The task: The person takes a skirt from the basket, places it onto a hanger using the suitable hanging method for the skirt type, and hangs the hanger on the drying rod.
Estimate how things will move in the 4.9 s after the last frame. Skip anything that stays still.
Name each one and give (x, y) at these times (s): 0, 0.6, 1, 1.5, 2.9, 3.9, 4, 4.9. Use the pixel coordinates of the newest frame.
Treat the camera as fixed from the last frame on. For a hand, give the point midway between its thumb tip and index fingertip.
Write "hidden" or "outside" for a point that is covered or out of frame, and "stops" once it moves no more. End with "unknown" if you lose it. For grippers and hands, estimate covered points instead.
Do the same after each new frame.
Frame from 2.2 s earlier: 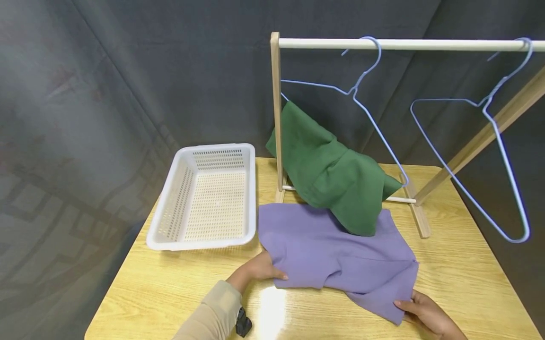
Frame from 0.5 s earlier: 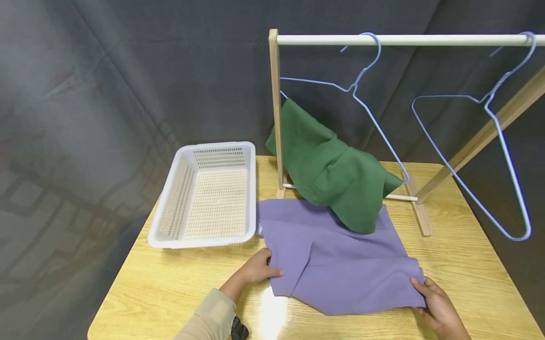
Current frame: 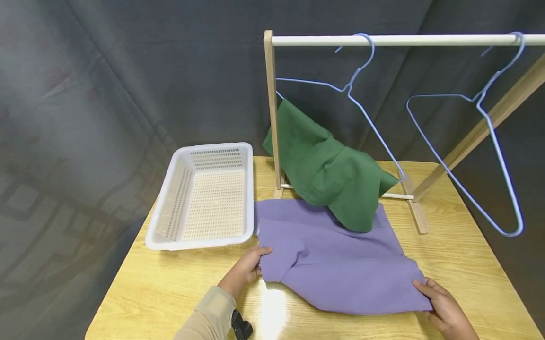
purple skirt: (337, 263) (335, 267) (333, 269) (329, 271) (322, 270) stops
left hand: (276, 251) (278, 261) (261, 238) (266, 263) (269, 248) (295, 248) (297, 249) (323, 268)

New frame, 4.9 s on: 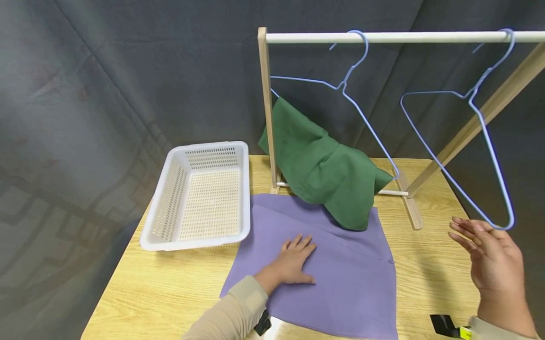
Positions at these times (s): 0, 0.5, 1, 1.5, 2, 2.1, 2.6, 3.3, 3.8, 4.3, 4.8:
blue wire hanger: (469, 101) (469, 101) (469, 101) (465, 102) (464, 102) (464, 102) (463, 103) (466, 99) (465, 96) (474, 93) (467, 124)
left hand: (320, 266) (336, 283) (346, 298) (346, 299) (346, 299) (346, 298) (345, 302) (345, 299) (342, 296) (341, 293) (340, 291)
right hand: (481, 224) (504, 213) (515, 204) (507, 203) (503, 205) (500, 205) (497, 203) (511, 207) (512, 211) (518, 216) (511, 245)

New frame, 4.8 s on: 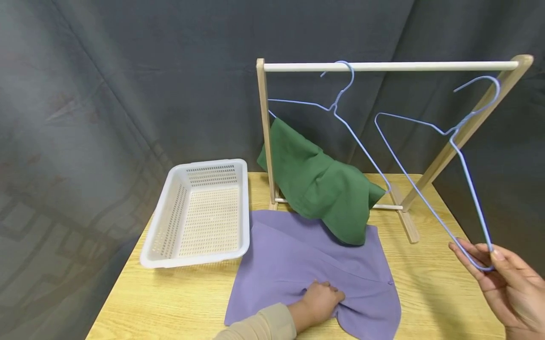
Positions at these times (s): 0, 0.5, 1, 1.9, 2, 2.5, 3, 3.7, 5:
purple skirt: (318, 272) (317, 271) (317, 269) (317, 264) (317, 264) (316, 262) (313, 259) (307, 257) (327, 264)
blue wire hanger: (450, 139) (441, 159) (434, 175) (415, 199) (412, 202) (409, 209) (409, 213) (406, 216) (404, 229)
left hand: (340, 305) (338, 302) (340, 295) (338, 285) (338, 285) (337, 281) (337, 277) (336, 271) (330, 252)
right hand: (496, 252) (483, 272) (476, 283) (454, 298) (453, 300) (448, 304) (445, 307) (443, 311) (434, 333)

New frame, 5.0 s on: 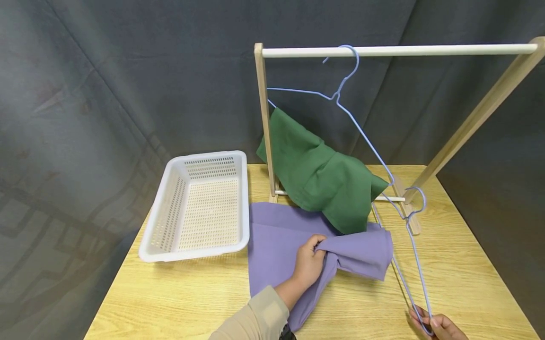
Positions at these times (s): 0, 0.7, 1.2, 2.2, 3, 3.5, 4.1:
purple skirt: (328, 258) (322, 251) (320, 249) (331, 255) (303, 255) stops
blue wire hanger: (407, 223) (409, 232) (411, 236) (410, 234) (403, 233) stops
left hand: (331, 246) (324, 231) (321, 224) (333, 236) (341, 245) (343, 248) (344, 250)
right hand: (436, 327) (437, 337) outside (418, 335) (407, 333) (400, 322) (395, 325)

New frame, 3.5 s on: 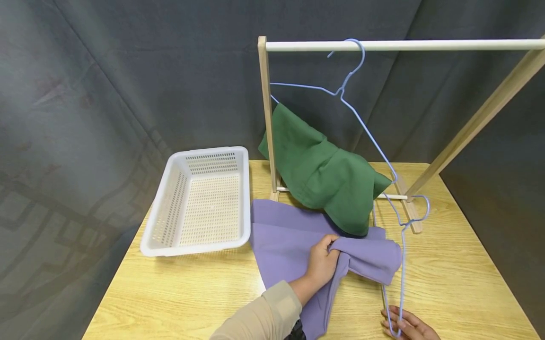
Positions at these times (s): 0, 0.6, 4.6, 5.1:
purple skirt: (305, 253) (306, 253) (329, 275) (329, 275)
blue wire hanger: (403, 230) (404, 233) (361, 237) (358, 240)
left hand: (345, 246) (345, 247) (354, 235) (349, 222)
right hand: (401, 319) (396, 323) (379, 333) unknown

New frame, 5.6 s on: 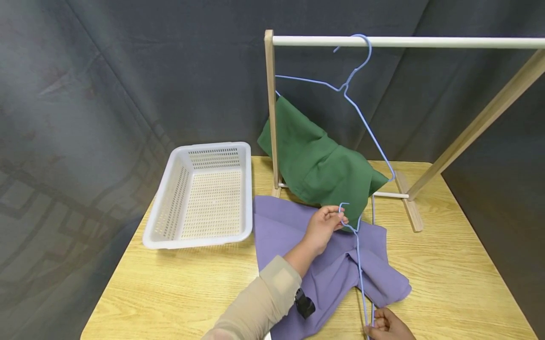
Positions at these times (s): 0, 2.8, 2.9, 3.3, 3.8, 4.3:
blue wire hanger: (357, 235) (342, 238) (342, 238) (339, 238) stops
left hand: (348, 214) (337, 217) (336, 217) (333, 217) stops

